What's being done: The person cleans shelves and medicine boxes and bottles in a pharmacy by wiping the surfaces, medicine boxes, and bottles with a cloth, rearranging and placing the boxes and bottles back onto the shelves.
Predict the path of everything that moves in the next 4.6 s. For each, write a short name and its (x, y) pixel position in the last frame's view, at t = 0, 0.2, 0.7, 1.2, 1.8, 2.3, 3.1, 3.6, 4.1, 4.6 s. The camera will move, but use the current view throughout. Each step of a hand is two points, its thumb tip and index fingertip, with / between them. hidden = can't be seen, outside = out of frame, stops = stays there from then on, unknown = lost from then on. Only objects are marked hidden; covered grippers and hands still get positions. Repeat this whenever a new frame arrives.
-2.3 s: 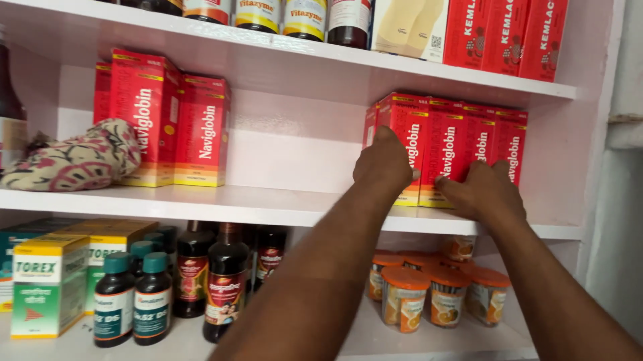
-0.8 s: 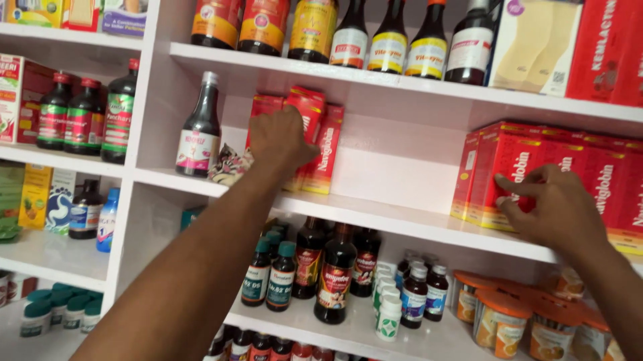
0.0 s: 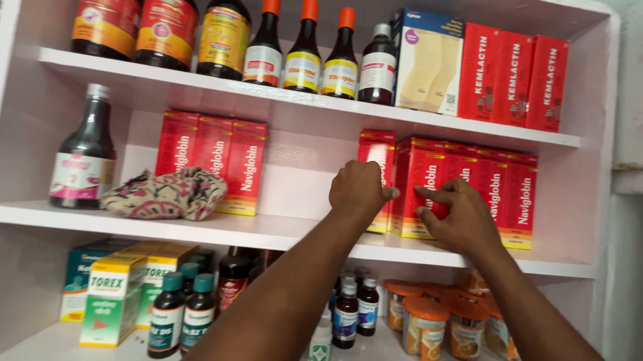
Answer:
red Naviglobin box: (376, 175) (379, 177) (381, 187) (360, 183) stops
red Naviglobin box: (244, 167) (244, 167) (244, 167) (244, 167) (254, 161) (368, 181) (400, 182) (393, 187) (382, 181) (382, 181)
red Naviglobin box: (211, 155) (211, 155) (211, 155) (211, 155) (211, 155) (211, 155) (211, 155) (211, 155) (216, 149) (247, 167)
left hand: (393, 199)/(372, 188) (384, 186)/(384, 178) (363, 233)/(382, 202) (285, 152)/(282, 143) (265, 166)/(217, 126) (392, 178)/(347, 147) (417, 194)/(370, 146) (387, 215)/(361, 187) (228, 158)/(188, 130) (269, 158)/(226, 136)

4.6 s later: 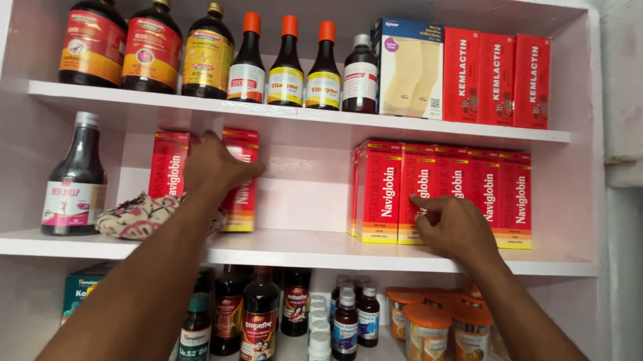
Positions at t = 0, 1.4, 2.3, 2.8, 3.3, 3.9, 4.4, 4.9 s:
red Naviglobin box: (239, 180) (434, 195) (428, 191) (421, 199) (423, 196) (431, 197) (436, 196) (436, 195)
red Naviglobin box: (170, 167) (170, 167) (175, 160) (255, 187) (356, 190) (392, 194) (397, 192) (398, 191)
left hand: (260, 170)/(217, 151) (436, 206)/(410, 167) (185, 164)/(167, 149) (259, 193)/(241, 177) (382, 193)/(346, 193) (411, 233)/(362, 197) (416, 232)/(368, 206) (393, 172)/(383, 189)
right hand: (420, 221)/(416, 202) (435, 213)/(443, 195) (411, 222)/(442, 200) (403, 227)/(440, 196) (407, 228)/(435, 194) (408, 233)/(437, 194) (412, 233)/(433, 194) (405, 238)/(439, 178)

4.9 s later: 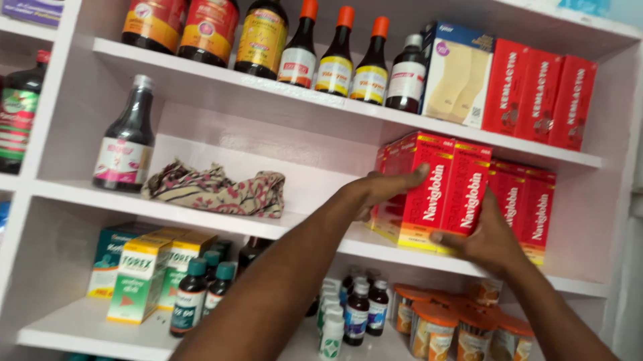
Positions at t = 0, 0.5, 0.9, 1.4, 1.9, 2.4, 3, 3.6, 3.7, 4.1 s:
red Naviglobin box: (393, 165) (389, 177) (380, 188) (380, 188) (380, 188) (380, 188) (380, 188) hidden hidden hidden
red Naviglobin box: (465, 198) (461, 199) (461, 198) (452, 193) stops
red Naviglobin box: (426, 191) (420, 194) (420, 191) (412, 189) stops
floral patterned cloth: (216, 192) (216, 192) (216, 192) (216, 192) (232, 205) (23, 126) outside outside outside outside
dark bottle with white and pink label: (126, 140) (126, 140) (126, 140) (126, 140) (126, 140) (117, 142) (107, 144) (332, 186) (352, 191) (368, 196)
left hand: (427, 171)/(408, 188) (429, 230)/(384, 192) (438, 237)/(380, 202) (270, 186)/(266, 164) (351, 239)/(340, 229) (23, 92)/(56, 105) outside outside outside (34, 163)/outside
right hand: (430, 236)/(469, 181) (417, 243)/(472, 175) (420, 242)/(497, 178) (427, 218)/(447, 185) (401, 209)/(412, 188) (261, 207)/(266, 181) (46, 165)/(121, 151) (301, 218)/(335, 190) (325, 222)/(363, 192) (346, 224)/(394, 199)

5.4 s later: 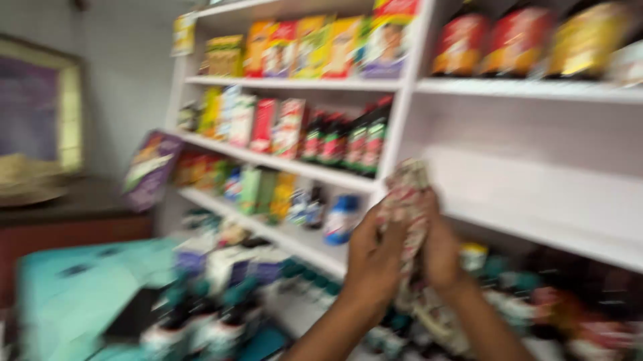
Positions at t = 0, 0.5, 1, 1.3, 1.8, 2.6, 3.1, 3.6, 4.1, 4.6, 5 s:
floral patterned cloth: (410, 221) (197, 193) (224, 197) (353, 213) (510, 207) (573, 173) (564, 183) (539, 186) (298, 251) (256, 246) (484, 250)
Liv.52 bottle with teal cap: hidden hidden (281, 298) (366, 266) (542, 254) outside outside outside outside outside outside
Liv.52 bottle with teal cap: (229, 319) (229, 319) (229, 319) (229, 319) (229, 319) (229, 319) (229, 319) (229, 319) (229, 319) (267, 322) (482, 319)
left hand: (401, 214)/(410, 204) (153, 179)/(180, 168) (210, 205)/(209, 183) (359, 236)/(342, 205) (534, 203)/(513, 181) (605, 182)/(565, 155) (591, 186)/(552, 161) (563, 187)/(534, 155) (314, 271)/(283, 251) (279, 271)/(252, 223) (507, 264)/(499, 222)
right hand: (429, 198)/(405, 186) (249, 325)/(267, 281) (274, 303)/(289, 281) (364, 241)/(357, 231) (509, 234)/(553, 234) outside outside outside (257, 334)/(271, 307) (247, 315)/(264, 296) (449, 307)/(456, 257)

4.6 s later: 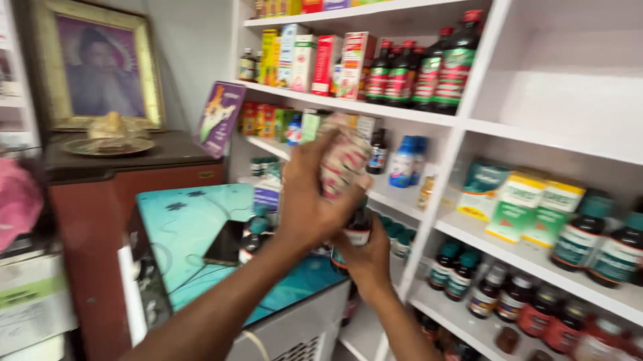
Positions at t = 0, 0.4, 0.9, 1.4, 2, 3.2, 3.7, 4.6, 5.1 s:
floral patterned cloth: (344, 160) (620, 158) outside outside outside (434, 68) outside outside outside
Liv.52 bottle with teal cap: (352, 236) (599, 236) outside outside hidden hidden outside stops
Liv.52 bottle with teal cap: (306, 244) (306, 244) (306, 244) (306, 244) (306, 244) (461, 184) outside outside outside
left hand: (366, 186)/(339, 139) outside outside outside outside (454, 96)/(413, 49) outside outside outside
right hand: (329, 232)/(343, 217) (560, 227)/(570, 178) outside outside (597, 202)/outside (456, 218)/(474, 195) outside outside outside

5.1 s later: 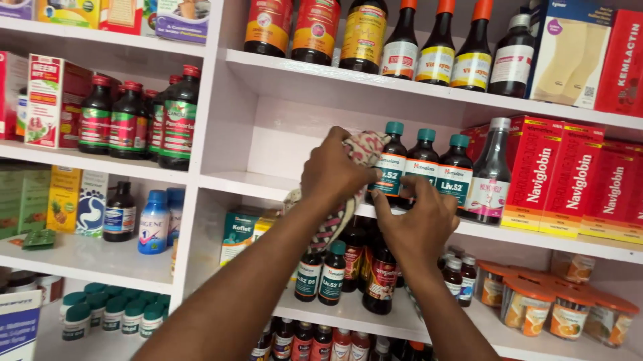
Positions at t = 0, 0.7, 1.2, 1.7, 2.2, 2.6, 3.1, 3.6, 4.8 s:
floral patterned cloth: (357, 160) (1, 185) outside (82, 157) (309, 180) (312, 176) (315, 196) (315, 153) outside
Liv.52 bottle with teal cap: (389, 163) hidden hidden (375, 170) stops
Liv.52 bottle with teal cap: outside outside outside (112, 226) (341, 188) (341, 142) (349, 162) (339, 165) hidden
left hand: (379, 179)/(349, 143) (11, 140)/outside outside (59, 140)/(49, 101) (339, 143)/(307, 126) (349, 158)/(313, 123) (354, 176)/(325, 135) (331, 171)/(304, 132) unknown
right hand: (376, 195)/(400, 185) outside/(40, 357) outside (150, 200)/(129, 219) (338, 179)/(348, 184) (363, 163)/(357, 156) (351, 208)/(361, 185) (322, 209)/(328, 186) outside

